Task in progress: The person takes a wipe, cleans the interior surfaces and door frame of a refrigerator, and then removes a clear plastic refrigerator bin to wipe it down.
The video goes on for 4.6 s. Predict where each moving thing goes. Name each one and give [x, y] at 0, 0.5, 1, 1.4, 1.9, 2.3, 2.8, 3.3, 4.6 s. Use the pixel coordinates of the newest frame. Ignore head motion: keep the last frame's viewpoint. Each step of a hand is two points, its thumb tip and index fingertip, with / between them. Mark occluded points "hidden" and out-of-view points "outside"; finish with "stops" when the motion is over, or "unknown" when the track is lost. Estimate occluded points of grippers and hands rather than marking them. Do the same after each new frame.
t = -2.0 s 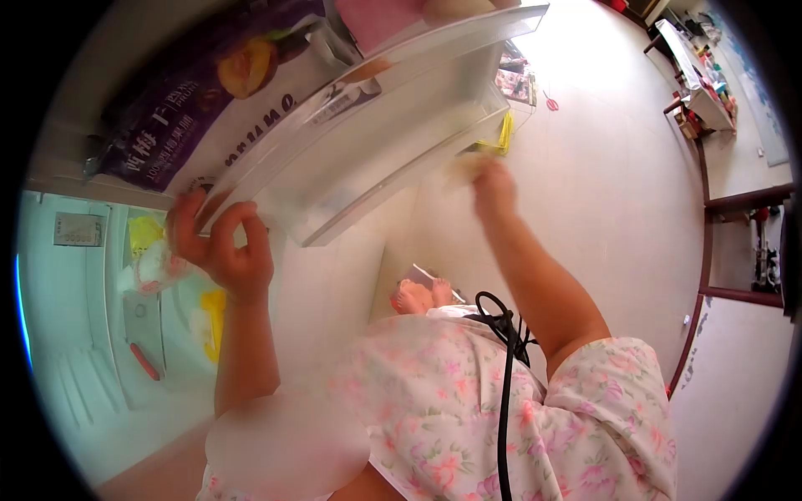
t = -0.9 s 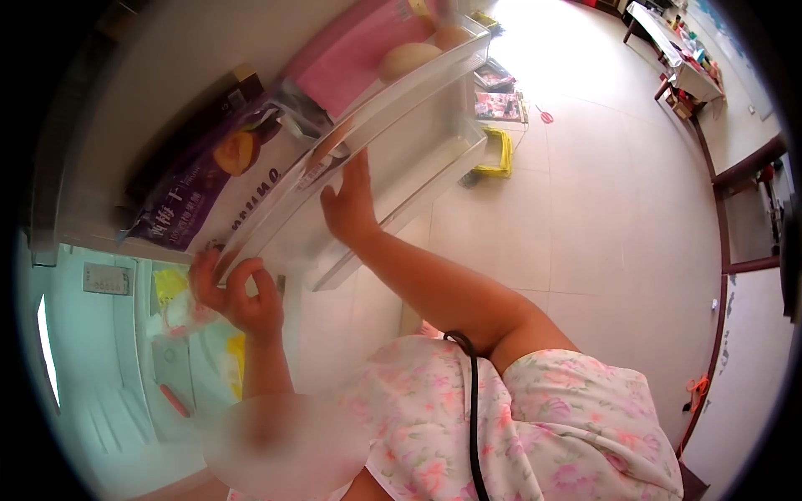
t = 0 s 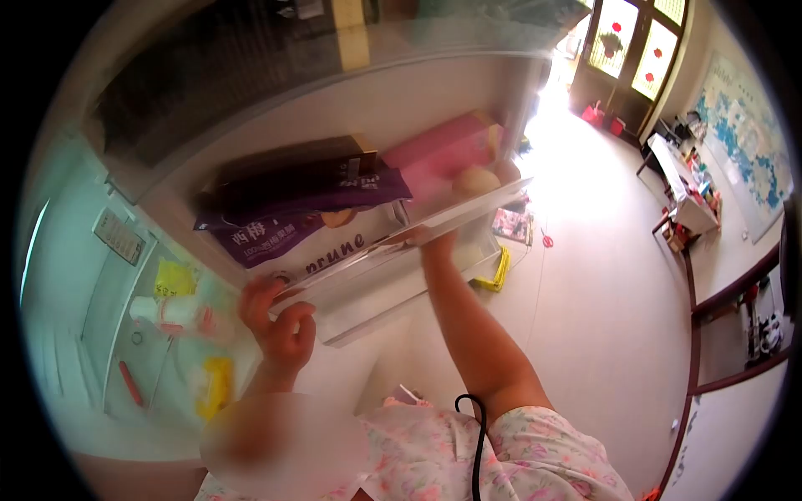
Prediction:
pale yellowish wipe: [436, 200] [351, 322] [480, 191] hidden hidden hidden hidden [578, 152] hidden
left hand: [297, 307]/[304, 308] [305, 311]/[309, 310] [305, 319]/[308, 320] [303, 326]/[304, 327] [308, 322]/[309, 321] [310, 322]/[308, 322] [307, 327]/[307, 330] [303, 323]/[303, 323] [312, 379]/[313, 371]
right hand: [416, 211]/[426, 199] [357, 303]/[352, 290] [489, 206]/[481, 182] [425, 162]/[407, 158] [441, 132]/[427, 125] [424, 158]/[403, 154] [410, 158]/[397, 148] [575, 141]/[570, 130] [414, 298]/[417, 288]

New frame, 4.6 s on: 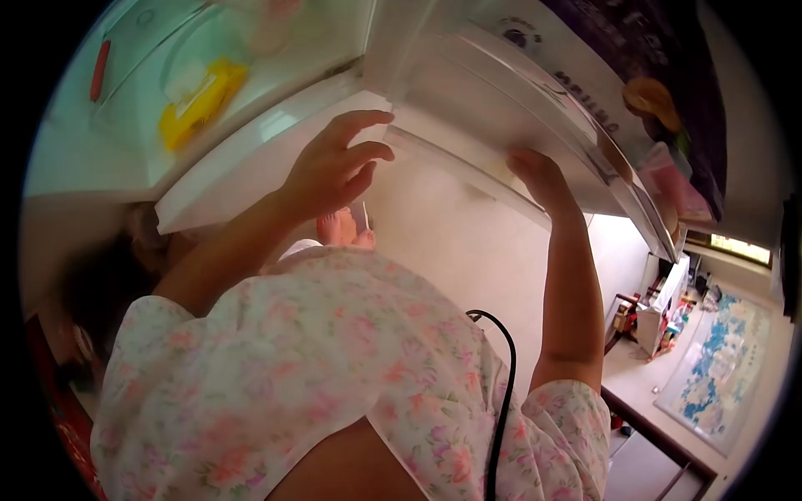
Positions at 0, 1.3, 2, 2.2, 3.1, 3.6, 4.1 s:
pale yellowish wipe: hidden hidden hidden hidden [421, 77] [379, 90] [398, 77]
left hand: [366, 155]/[384, 148] [397, 152]/[406, 149] [401, 150]/[405, 152] [397, 150]/[403, 148] [384, 147]/[387, 147] [373, 98]/[376, 79] [384, 78]/[380, 69]
right hand: [509, 163]/[511, 155] [505, 141]/[499, 132] [492, 132]/[485, 123] [429, 118]/[421, 103] [418, 72]/[424, 64] [394, 122]/[384, 98] [491, 200]/[484, 192]

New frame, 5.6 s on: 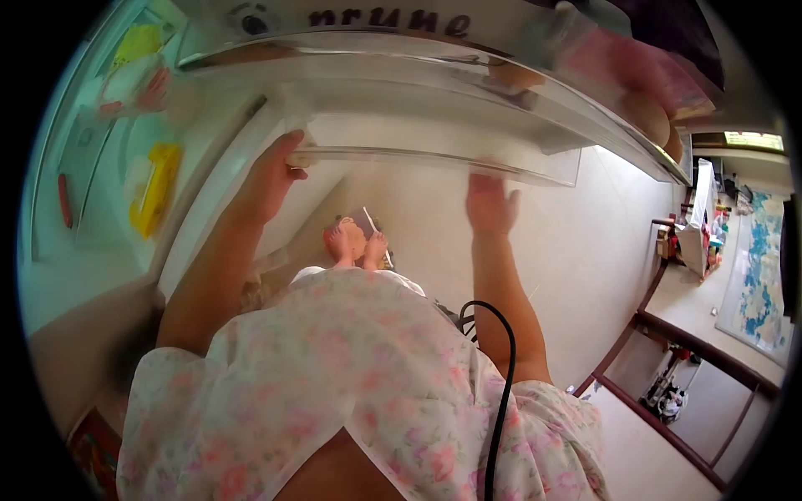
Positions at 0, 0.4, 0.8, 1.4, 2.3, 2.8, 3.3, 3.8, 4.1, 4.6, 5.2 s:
pale yellowish wipe: [298, 155] [294, 147] [295, 149] [280, 204] [373, 111] [413, 80] [495, 70] hidden hidden hidden hidden
clear plastic refrigerator bin: [436, 144] [424, 137] [419, 136] [404, 204] [497, 261] [499, 261] [505, 265] [507, 268] [508, 263] [535, 237] [530, 222]
left hand: [294, 130]/[305, 136] [287, 120]/[303, 126] [283, 121]/[300, 121] [290, 224]/[294, 186] [340, 103]/[345, 98] [398, 90]/[410, 78] [486, 78]/[492, 67] [521, 76]/[530, 72] [465, 80]/[471, 78] [339, 103]/[341, 100] [473, 90]/[484, 82]
right hand: [515, 188]/[493, 161] [443, 145]/[407, 122] [554, 189]/[517, 150] [560, 259]/[521, 225] [528, 286]/[527, 273] [528, 291]/[528, 277] [527, 298]/[528, 287] [527, 302]/[528, 292] [531, 296]/[534, 283] [565, 262]/[566, 242] [564, 251]/[566, 234]

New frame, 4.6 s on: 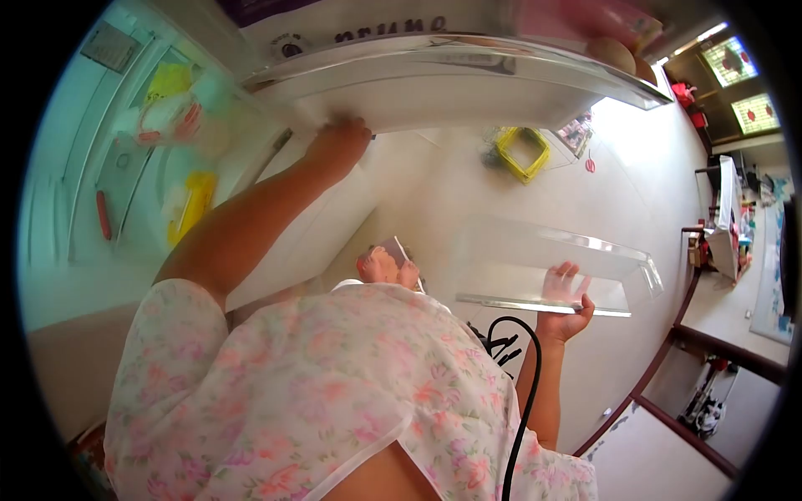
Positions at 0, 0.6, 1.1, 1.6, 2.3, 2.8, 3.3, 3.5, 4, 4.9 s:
pale yellowish wipe: hidden hidden hidden hidden hidden hidden [459, 121] [484, 224] [558, 249] [477, 249]
clear plastic refrigerator bin: [555, 268] [550, 254] [543, 260] [541, 262] [543, 264] [550, 271] [540, 289] [542, 285] [548, 275] [558, 274]
left hand: [354, 149]/[355, 147] [481, 125]/[492, 115] [402, 122]/[409, 106] [352, 113]/[360, 106] [408, 81]/[410, 81] [490, 84]/[489, 84] [457, 129]/[458, 125] [470, 216]/[470, 213] [550, 253]/[548, 250] [475, 246]/[472, 247]
right hand: [586, 291]/[588, 269] [585, 280]/[588, 261] [580, 283]/[582, 263] [579, 282]/[580, 258] [580, 287]/[581, 270] [579, 295]/[581, 281] [575, 299]/[579, 292] [578, 286]/[582, 276] [566, 257]/[565, 240] [583, 260]/[574, 236]

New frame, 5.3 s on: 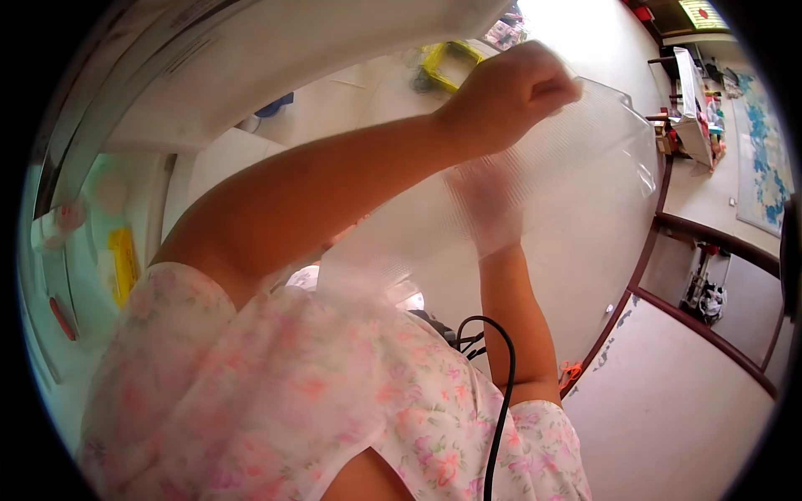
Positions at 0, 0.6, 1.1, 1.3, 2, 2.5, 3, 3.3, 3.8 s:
pale yellowish wipe: [574, 88] [319, 236] [360, 229] [332, 139] [470, 129] [487, 83] hidden hidden hidden
clear plastic refrigerator bin: [495, 198] [481, 197] [423, 177] [434, 167] [432, 175] [436, 168] [431, 158] [436, 159] [429, 160]
left hand: [559, 102]/[553, 92] [316, 221]/[317, 219] [356, 194]/[365, 194] [334, 118]/[334, 119] [444, 143]/[455, 140] [457, 128]/[473, 119] [425, 212]/[430, 210] [437, 145]/[448, 137] [419, 145]/[427, 137]
right hand: [500, 164]/[475, 142] [515, 171]/[513, 154] [474, 164]/[481, 144] [477, 156]/[487, 127] [461, 172]/[482, 125] [469, 167]/[503, 110] [471, 171]/[499, 118] [475, 161]/[505, 102] [467, 163]/[498, 108]

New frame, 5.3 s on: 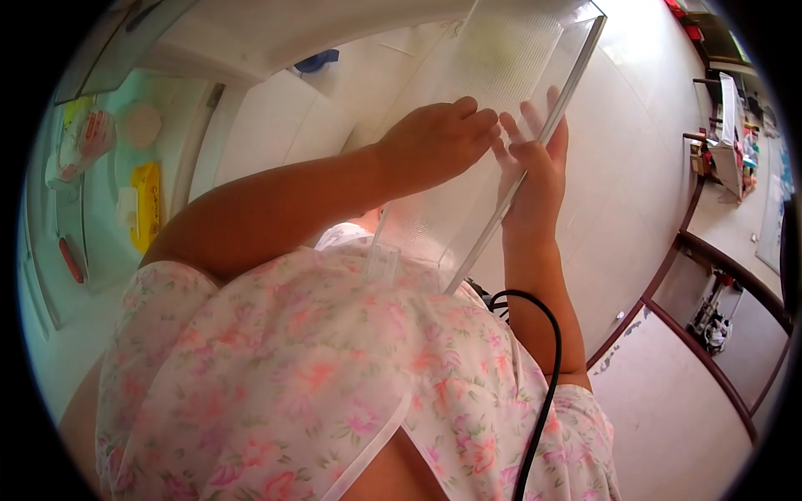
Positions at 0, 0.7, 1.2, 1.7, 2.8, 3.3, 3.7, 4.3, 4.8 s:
pale yellowish wipe: hidden hidden hidden hidden [534, 172] [679, 73] [674, 67] [691, 210] [658, 64]
clear plastic refrigerator bin: [482, 140] [489, 128] [504, 130] [531, 127] [629, 135] [603, 120] [590, 107] [599, 123] [587, 119]
left hand: [466, 141]/[486, 130] [455, 162]/[465, 159] [444, 198]/[454, 196] [437, 222]/[439, 226] [514, 181]/[512, 183] [667, 87]/[681, 75] [668, 80]/[663, 68] [681, 167]/[693, 165] [644, 88]/[667, 77]
right hand: [522, 139]/[543, 94] [527, 121]/[560, 72] [546, 123]/[581, 93] [572, 135]/[615, 109] [654, 164]/[684, 159] [608, 150]/[637, 127] [578, 156]/[611, 117] [609, 163]/[630, 140] [595, 163]/[627, 125]

